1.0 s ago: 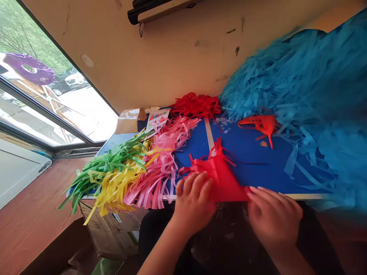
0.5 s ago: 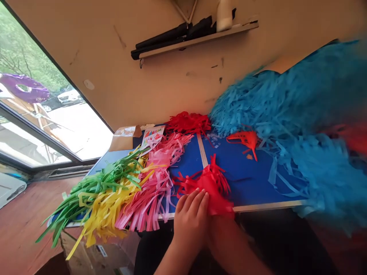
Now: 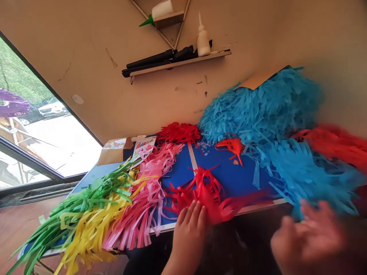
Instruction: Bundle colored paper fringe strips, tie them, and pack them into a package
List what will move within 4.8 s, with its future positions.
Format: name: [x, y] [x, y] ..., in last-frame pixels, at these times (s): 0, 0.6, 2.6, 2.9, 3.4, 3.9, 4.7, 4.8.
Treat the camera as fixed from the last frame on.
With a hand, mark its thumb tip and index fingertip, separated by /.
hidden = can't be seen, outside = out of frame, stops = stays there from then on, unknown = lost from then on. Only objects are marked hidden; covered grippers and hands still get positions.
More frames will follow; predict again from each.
red fringed tissue paper sheet: [211, 205] [208, 195] [213, 201] [208, 200] [207, 203] [210, 201] [203, 197] [204, 196]
left hand: [197, 217]/[205, 207] [145, 202]/[149, 190] [202, 214]/[197, 200] [205, 213]/[203, 200] [173, 214]/[174, 194] [211, 221]/[209, 209] [189, 197]/[189, 197] [189, 197]/[189, 198]
right hand: [258, 215]/[279, 202] [231, 212]/[225, 210] [250, 212]/[251, 186] [218, 217]/[209, 217] [225, 218]/[220, 220] [221, 206]/[217, 212] [210, 185]/[211, 187] [212, 182]/[213, 186]

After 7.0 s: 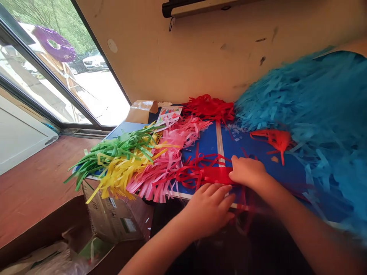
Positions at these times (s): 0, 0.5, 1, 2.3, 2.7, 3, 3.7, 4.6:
red fringed tissue paper sheet: [218, 176] [216, 176] [215, 175] [235, 191] [235, 189] [236, 188] [238, 188] [243, 187]
left hand: [230, 209]/[230, 192] [214, 204]/[208, 195] unknown
right hand: [235, 172]/[234, 165] [235, 172]/[233, 164] [235, 172]/[233, 163] [257, 183]/[256, 189] [259, 182]/[259, 186] [258, 182]/[258, 186] [260, 178]/[258, 178] [256, 206]/[266, 187]

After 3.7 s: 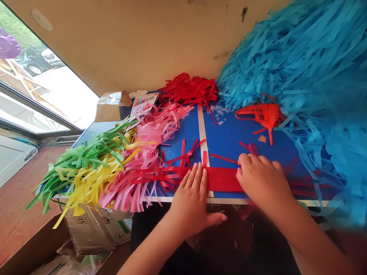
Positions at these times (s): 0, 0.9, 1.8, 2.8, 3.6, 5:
red fringed tissue paper sheet: [222, 180] [228, 179] [221, 179] [218, 194] [215, 186] [216, 182]
left hand: [230, 219]/[209, 170] [227, 223]/[207, 170] [215, 209]/[203, 172] [207, 201]/[208, 199] [195, 187]/[194, 191] [218, 216]/[202, 178]
right hand: [245, 164]/[244, 165] [242, 199]/[253, 174] [222, 206]/[234, 169] [233, 200]/[226, 201] [231, 175]/[235, 183] [235, 171]/[233, 172]

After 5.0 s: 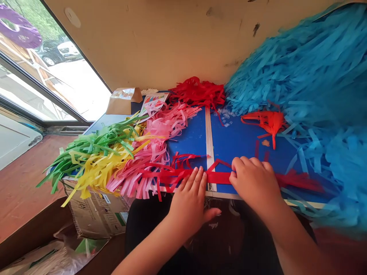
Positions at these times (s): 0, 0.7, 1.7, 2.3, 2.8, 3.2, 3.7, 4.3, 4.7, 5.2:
red fringed tissue paper sheet: [219, 178] [218, 178] [223, 190] [220, 189] [219, 186] [219, 186] [219, 184] [217, 184] [215, 183] [214, 187]
left hand: [219, 209]/[206, 174] [211, 206]/[204, 174] [216, 198]/[220, 192] [207, 188]/[204, 190] [203, 184]/[201, 187] [203, 184]/[198, 185] [242, 215]/[236, 189] [214, 203]/[207, 180] [215, 206]/[206, 180] [210, 198]/[207, 182]
right hand: [238, 169]/[236, 170] [219, 199]/[233, 172] [235, 197]/[227, 196] [238, 186]/[239, 193] [234, 181]/[240, 190] [234, 180]/[241, 188] [240, 178]/[237, 173] [227, 186]/[221, 179] [214, 208]/[219, 181] [225, 196]/[222, 186]

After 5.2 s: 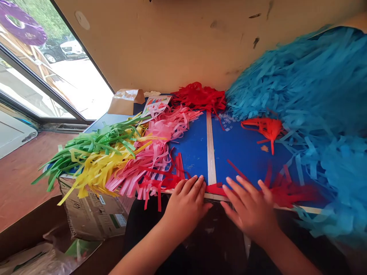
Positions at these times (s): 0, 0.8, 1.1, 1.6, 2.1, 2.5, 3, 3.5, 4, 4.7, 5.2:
red fringed tissue paper sheet: [216, 189] [219, 198] [218, 196] [218, 194] [216, 196] [218, 196] [222, 196] [217, 195] [217, 195] [223, 194] [234, 198]
left hand: [211, 201]/[208, 185] [211, 198]/[210, 198] [211, 197]/[210, 197] [210, 197]/[210, 197] [203, 196]/[202, 197] [201, 195]/[201, 197] [210, 193]/[209, 194] [197, 189]/[198, 195] [194, 190]/[194, 195] [205, 183]/[205, 182] [242, 223]/[231, 190]
right hand: [226, 199]/[223, 189] [229, 200]/[226, 205] [227, 195]/[227, 203] [227, 194]/[224, 201] [233, 195]/[235, 202] [241, 195]/[240, 202] [241, 195]/[239, 201] [241, 194]/[243, 204] [242, 193]/[247, 201] [240, 192]/[253, 197] [239, 194]/[247, 196]

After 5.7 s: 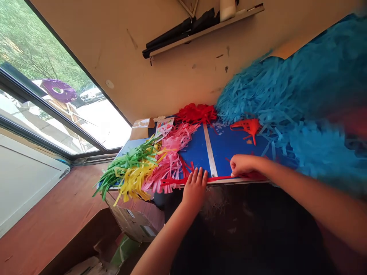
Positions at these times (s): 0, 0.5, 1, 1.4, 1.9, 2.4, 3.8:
red fringed tissue paper sheet: [219, 179] [212, 180] [215, 178] [224, 183] [234, 212] [255, 221] [245, 262]
left hand: [210, 190]/[207, 171] [210, 192]/[206, 172] [212, 182]/[210, 174] [217, 181]/[218, 181] [225, 217]/[224, 217] [142, 210]/[137, 199] [236, 268]/[243, 256]
right hand: [231, 174]/[236, 174] [221, 178]/[221, 180] [222, 175]/[222, 179] [225, 178]/[228, 179] unknown

